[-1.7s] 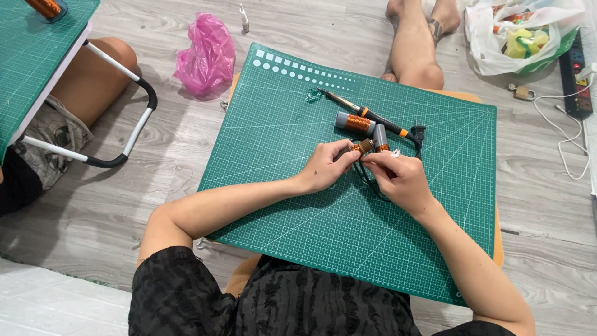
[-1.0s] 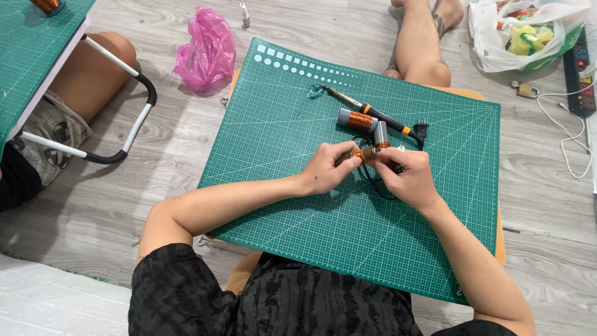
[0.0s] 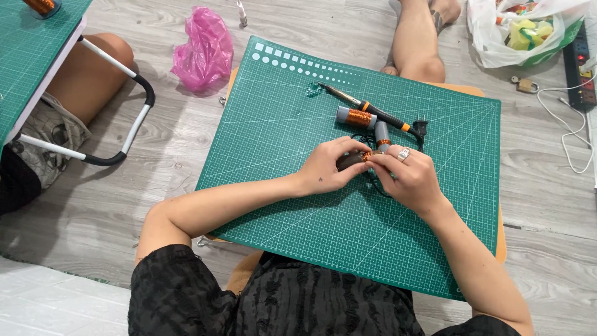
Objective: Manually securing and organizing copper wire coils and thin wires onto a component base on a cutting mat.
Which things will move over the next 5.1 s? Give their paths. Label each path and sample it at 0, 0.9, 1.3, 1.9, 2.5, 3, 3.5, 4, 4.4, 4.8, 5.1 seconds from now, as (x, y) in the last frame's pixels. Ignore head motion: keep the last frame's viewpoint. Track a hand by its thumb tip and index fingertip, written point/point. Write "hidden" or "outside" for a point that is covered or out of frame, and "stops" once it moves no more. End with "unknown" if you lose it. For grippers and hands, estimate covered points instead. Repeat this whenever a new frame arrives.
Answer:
motor armature with copper windings: (359, 159) (361, 145) (359, 143) (365, 150) (375, 173) (368, 169) (361, 163) (360, 166) (358, 168) (362, 147) (361, 145)
left hand: (369, 164)/(370, 150) (361, 149)/(365, 143) (359, 149)/(364, 140) (362, 163)/(364, 143) (367, 169)/(377, 163) (364, 170)/(368, 161) (362, 165)/(366, 155) (362, 168)/(374, 155) (364, 174)/(371, 162) (364, 155)/(370, 138) (362, 150)/(368, 134)

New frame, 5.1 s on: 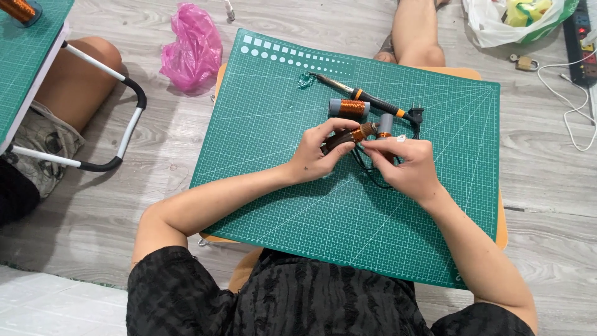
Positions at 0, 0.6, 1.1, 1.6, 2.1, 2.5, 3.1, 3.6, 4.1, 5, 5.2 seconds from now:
motor armature with copper windings: (353, 136) (356, 139) (358, 148) (358, 149) (358, 149) (360, 147) (359, 161) (359, 155) (361, 153) (361, 155) (366, 165)
gray spool with narrow copper wire band: (385, 129) (389, 140) (388, 129) (388, 129) (388, 131) (390, 130) (393, 141) (393, 140) (397, 140) (383, 147) (386, 155)
left hand: (354, 142)/(359, 124) (352, 146)/(354, 131) (350, 148)/(356, 137) (361, 163)/(360, 141) (358, 159)/(361, 141) (361, 158)/(359, 139) (356, 170)/(358, 157) (359, 166)/(360, 147) (361, 167)/(360, 147) (360, 164)/(364, 141) (363, 168)/(369, 149)
right hand: (369, 148)/(362, 144) (369, 147)/(373, 127) (366, 151)/(362, 136) (363, 156)/(367, 143) (362, 156)/(373, 147) (365, 152)/(378, 149) (371, 163)/(357, 147) (364, 161)/(361, 144) (365, 158)/(361, 142) (374, 150)/(370, 138) (375, 146)/(376, 145)

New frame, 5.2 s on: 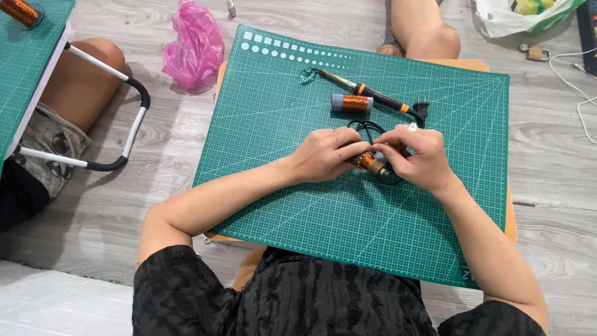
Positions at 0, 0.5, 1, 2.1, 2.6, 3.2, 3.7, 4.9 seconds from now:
motor armature with copper windings: (368, 161) (360, 146) (357, 132) (364, 150) (361, 150) (356, 132) (361, 147) (370, 156)
gray spool with narrow copper wire band: (387, 151) (398, 127) (398, 132) (384, 119) stops
left hand: (364, 164)/(370, 145) (359, 147)/(366, 130) (357, 144)/(356, 121) (363, 160)/(368, 137) (363, 157)/(369, 137) (359, 142)/(361, 117) (360, 156)/(367, 133) (364, 160)/(373, 140)
right hand: (376, 141)/(377, 140) (372, 142)/(370, 144) (369, 144)/(364, 146) (378, 132)/(381, 134) (371, 146)/(372, 149) (371, 141)/(365, 143) (379, 142)/(372, 142) (383, 140)/(384, 140)

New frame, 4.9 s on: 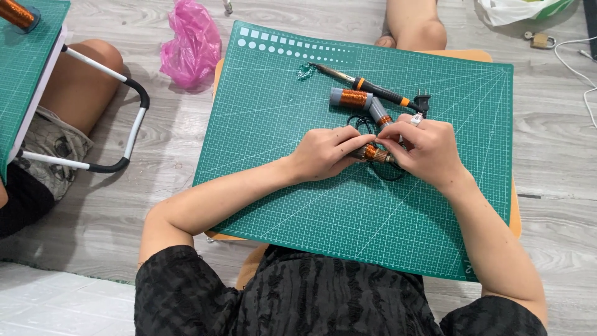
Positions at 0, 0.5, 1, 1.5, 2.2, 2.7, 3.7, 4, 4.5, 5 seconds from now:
motor armature with copper windings: (370, 152) (370, 153) (371, 148) (362, 133) (364, 142) (370, 148) (358, 129) (362, 139) (366, 148) (368, 152)
left hand: (364, 156)/(373, 136) (362, 152)/(375, 136) (355, 141)/(373, 130) (353, 142)/(358, 119) (363, 153)/(366, 127) (364, 149)/(372, 133) (359, 140)/(361, 115) (362, 150)/(366, 124) (363, 156)/(370, 132) (363, 159)/(371, 137)
right hand: (384, 135)/(384, 135) (386, 138)/(387, 136) (379, 134)/(384, 136) (371, 142)/(370, 145) (379, 137)/(377, 135) (377, 137)/(376, 137) (370, 142)/(372, 145) (380, 140)/(376, 142) (378, 134)/(378, 134) (380, 133)/(380, 133)

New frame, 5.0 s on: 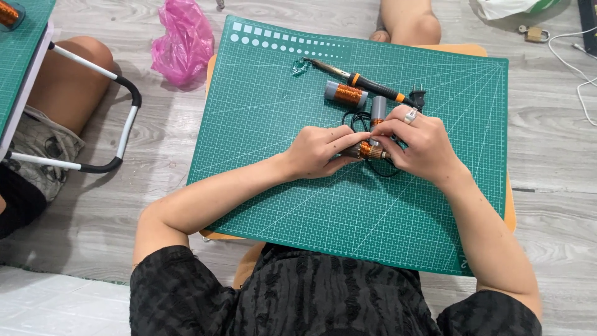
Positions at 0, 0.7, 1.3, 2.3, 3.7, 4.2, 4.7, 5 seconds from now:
motor armature with copper windings: (365, 149) (365, 144) (360, 139) (355, 125) (365, 142) (354, 123) (360, 139) (368, 154)
left hand: (360, 157)/(368, 135) (349, 135)/(370, 124) (353, 138)/(366, 121) (352, 136)/(360, 108) (360, 144)/(369, 127) (354, 133)/(358, 107) (359, 148)/(366, 123) (363, 161)/(375, 139)
right hand: (377, 130)/(377, 131) (373, 135)/(376, 135) (373, 135)/(374, 135) (372, 137)/(364, 137) (378, 130)/(380, 132) (376, 136)/(364, 138) (384, 137)/(373, 136) (392, 124)/(388, 121)

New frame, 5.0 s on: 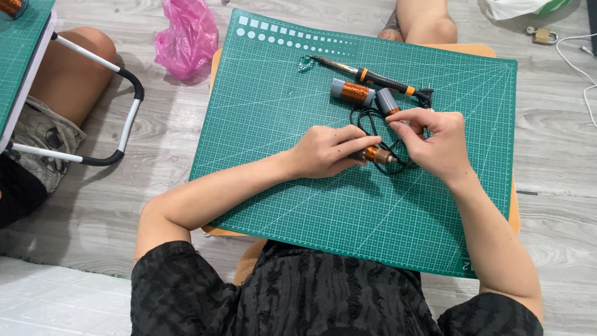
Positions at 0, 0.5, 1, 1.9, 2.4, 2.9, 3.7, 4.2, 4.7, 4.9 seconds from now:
motor armature with copper windings: (371, 153) (372, 148) (359, 122) (375, 157) (361, 130) (358, 125) (374, 154) (368, 140) (355, 120) (354, 118)
left hand: (365, 159)/(378, 138) (365, 154)/(380, 129) (359, 136)/(365, 109) (365, 161)/(381, 148) (358, 140)/(362, 117) (357, 136)/(361, 110) (367, 156)/(379, 140) (365, 146)/(371, 125) (355, 128)/(358, 106) (352, 127)/(355, 105)
right hand: (395, 122)/(391, 120) (391, 124)/(383, 126) (383, 134)/(377, 140) (391, 122)/(384, 126) (376, 138)/(376, 146) (373, 136)/(369, 139) (387, 127)/(387, 127) (380, 128)/(381, 131) (384, 134)/(366, 132) (385, 136)/(363, 129)

